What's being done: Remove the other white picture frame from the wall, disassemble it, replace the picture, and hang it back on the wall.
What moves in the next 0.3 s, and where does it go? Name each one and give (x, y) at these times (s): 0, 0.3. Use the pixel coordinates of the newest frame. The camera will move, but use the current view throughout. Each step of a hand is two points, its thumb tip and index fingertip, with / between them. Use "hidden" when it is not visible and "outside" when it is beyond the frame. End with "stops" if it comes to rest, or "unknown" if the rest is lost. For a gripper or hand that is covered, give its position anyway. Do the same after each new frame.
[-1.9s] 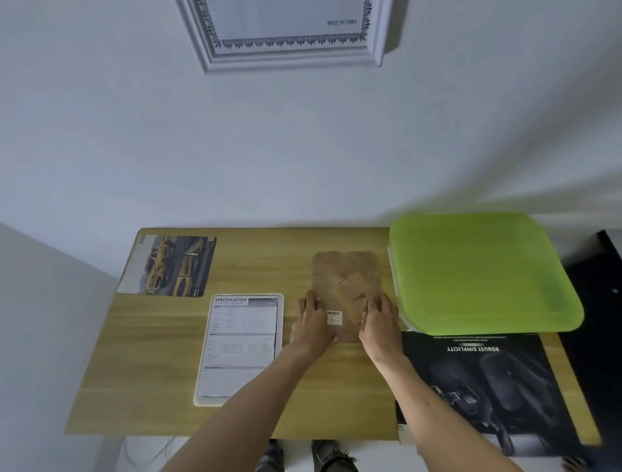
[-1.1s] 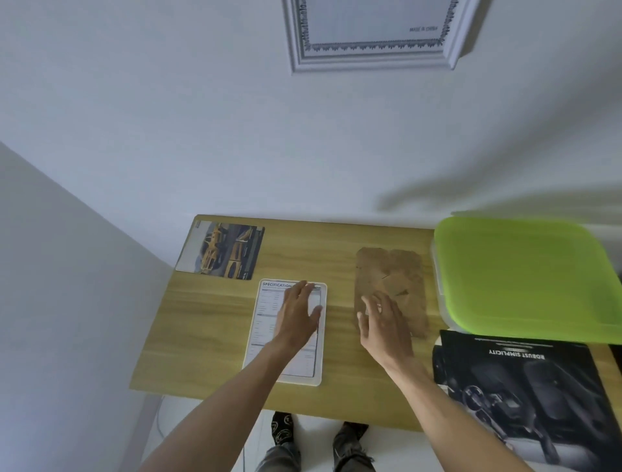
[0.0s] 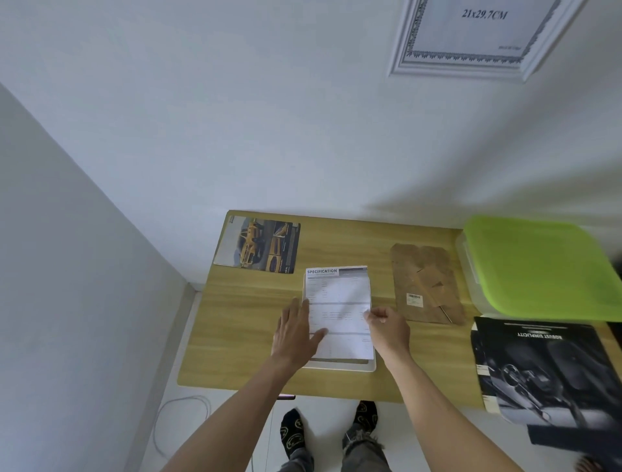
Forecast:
white specification sheet: (339, 312) (354, 306)
left hand: (325, 328)/(306, 298) (324, 302)/(323, 290)
right hand: (369, 312)/(368, 315) (382, 312)/(382, 314)

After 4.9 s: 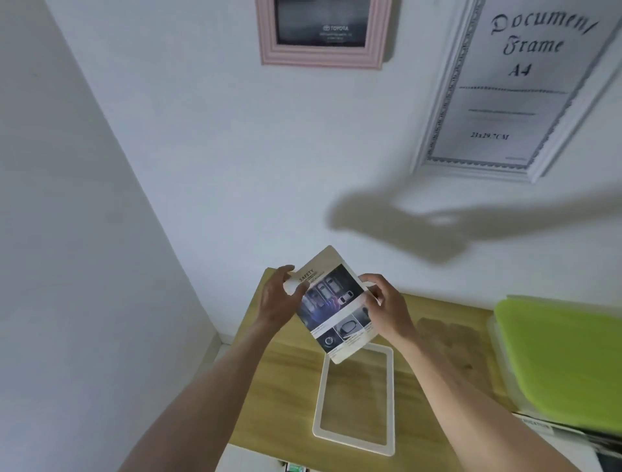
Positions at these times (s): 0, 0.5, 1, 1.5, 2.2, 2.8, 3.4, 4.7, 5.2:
brown backing board: (455, 355) (455, 355) (455, 355) (455, 355) (455, 355) (455, 355) (453, 363) (358, 386) (357, 390)
yellow truck picture: (331, 304) (385, 341) (359, 390) (356, 389) (355, 390) (359, 389) (359, 389) hidden hidden
left hand: (306, 284)/(293, 267) (352, 345)/(347, 329) (327, 381)/(333, 369) (328, 387)/(328, 372) (326, 382)/(326, 364) (356, 361)/(350, 347) (440, 372)/(418, 362) (318, 407)/(325, 391) (317, 411)/(319, 404)
right hand: (368, 295)/(360, 282) (419, 348)/(423, 334) (393, 401)/(396, 392) (385, 399)/(390, 371) (384, 399)/(389, 370) (420, 389)/(433, 367) (477, 393)/(491, 377) (389, 428)/(395, 404) (386, 433)/(394, 409)

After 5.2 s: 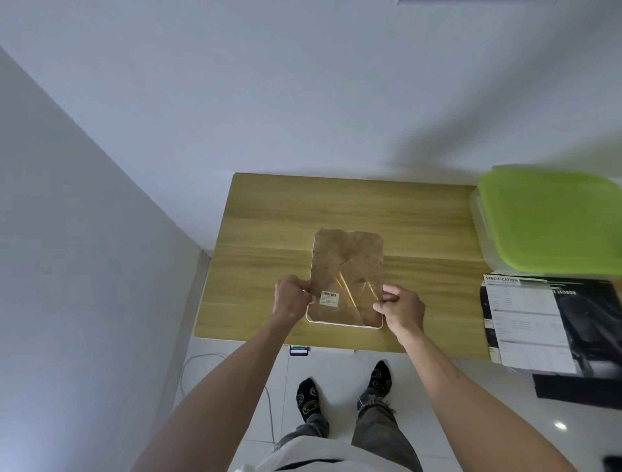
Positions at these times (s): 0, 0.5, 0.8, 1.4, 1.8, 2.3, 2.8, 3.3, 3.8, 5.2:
white picture frame: (346, 284) (346, 284) (346, 284) (346, 284) (346, 280) (354, 271) (371, 215) (489, 203) outside outside
brown backing board: (347, 277) (345, 280) (346, 280) (346, 279) (346, 280) (354, 271) (379, 218) hidden hidden hidden
yellow truck picture: hidden hidden hidden hidden hidden hidden hidden (488, 196) outside outside
left hand: (311, 301)/(312, 295) (309, 298)/(309, 301) (314, 285)/(324, 247) (315, 300)/(331, 239) (318, 295)/(317, 245) (330, 272)/(329, 259) (373, 211)/(384, 204) (551, 211)/(538, 178) outside unknown
right hand: (377, 308)/(382, 288) (383, 306)/(383, 296) (374, 304)/(375, 256) (373, 303)/(362, 242) (376, 303)/(368, 252) (375, 273)/(377, 258) (408, 184)/(406, 176) (557, 150)/(557, 133) outside unknown

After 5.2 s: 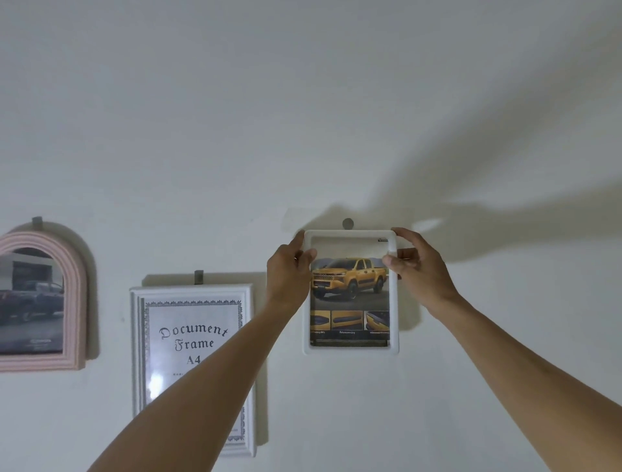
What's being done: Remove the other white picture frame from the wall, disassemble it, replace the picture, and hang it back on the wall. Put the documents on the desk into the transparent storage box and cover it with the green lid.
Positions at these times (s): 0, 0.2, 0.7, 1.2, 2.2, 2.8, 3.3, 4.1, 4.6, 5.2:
left hand: (308, 247)/(305, 229) (306, 245)/(303, 231) (309, 252)/(302, 255) (314, 269)/(305, 262) (326, 438)/(304, 415) outside outside outside outside outside
right hand: (385, 257)/(390, 229) (383, 257)/(388, 231) (386, 253)/(393, 229) (382, 277)/(398, 241) (412, 431)/(433, 397) outside outside outside outside outside

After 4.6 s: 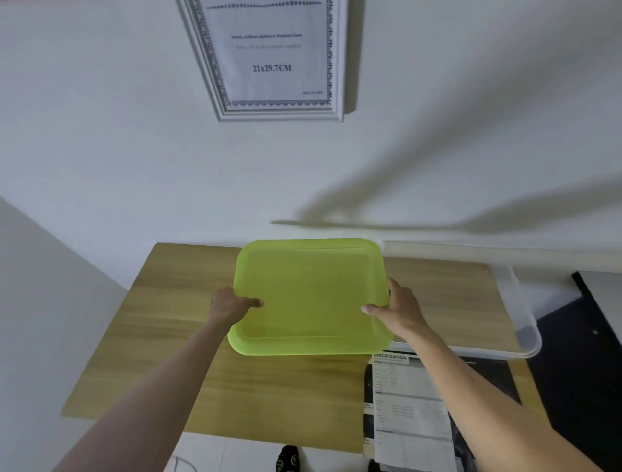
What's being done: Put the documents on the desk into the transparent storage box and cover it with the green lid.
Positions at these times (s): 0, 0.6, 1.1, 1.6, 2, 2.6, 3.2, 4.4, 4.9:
white specification sheet: (410, 414) (410, 414) (410, 414) (410, 414) (410, 414) (415, 415) (404, 431) (421, 294) (413, 304)
green lid: (311, 297) (283, 310) stops
black car brochure stack: (471, 404) (471, 404) (471, 404) (471, 404) (462, 416) (460, 418) (451, 438) (467, 301) (447, 305)
left hand: (263, 304)/(251, 302) (244, 320)/(224, 311) (253, 305)/(231, 292) (365, 371)/(343, 364) (396, 411)/(367, 395) (391, 415)/(377, 398) (385, 448)/(375, 414) (399, 304)/(394, 278) (397, 305)/(381, 273)
right hand: (356, 310)/(382, 283) (323, 333)/(340, 302) (334, 329)/(341, 307) (459, 395)/(452, 388) (496, 414)/(528, 406) (493, 418)/(527, 398) (521, 442)/(522, 417) (531, 315)/(537, 294) (490, 300)/(498, 287)

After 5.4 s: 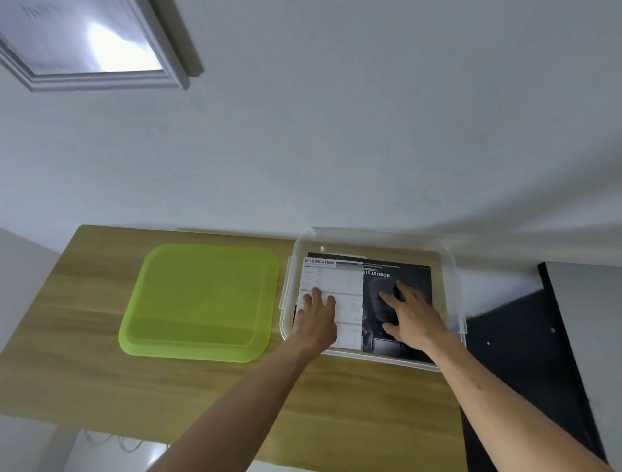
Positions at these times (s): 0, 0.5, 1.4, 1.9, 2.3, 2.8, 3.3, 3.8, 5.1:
green lid: (201, 302) (201, 302) (202, 303) (186, 298) (255, 289) (375, 301) (373, 298) stops
left hand: (325, 326)/(328, 299) (328, 303)/(326, 280) (150, 310)/(126, 298) (127, 311)/(106, 295) (191, 295)/(171, 281) (310, 294)/(288, 279) (312, 295)/(289, 289) (306, 297)/(286, 291) (328, 285)/(309, 252)
right hand: (382, 323)/(382, 290) (376, 313)/(380, 283) (235, 304)/(268, 279) (225, 300)/(260, 285) (303, 294)/(338, 277) (440, 315)/(456, 304) (431, 304)/(449, 296) (433, 304)/(460, 287) (408, 286)/(423, 261)

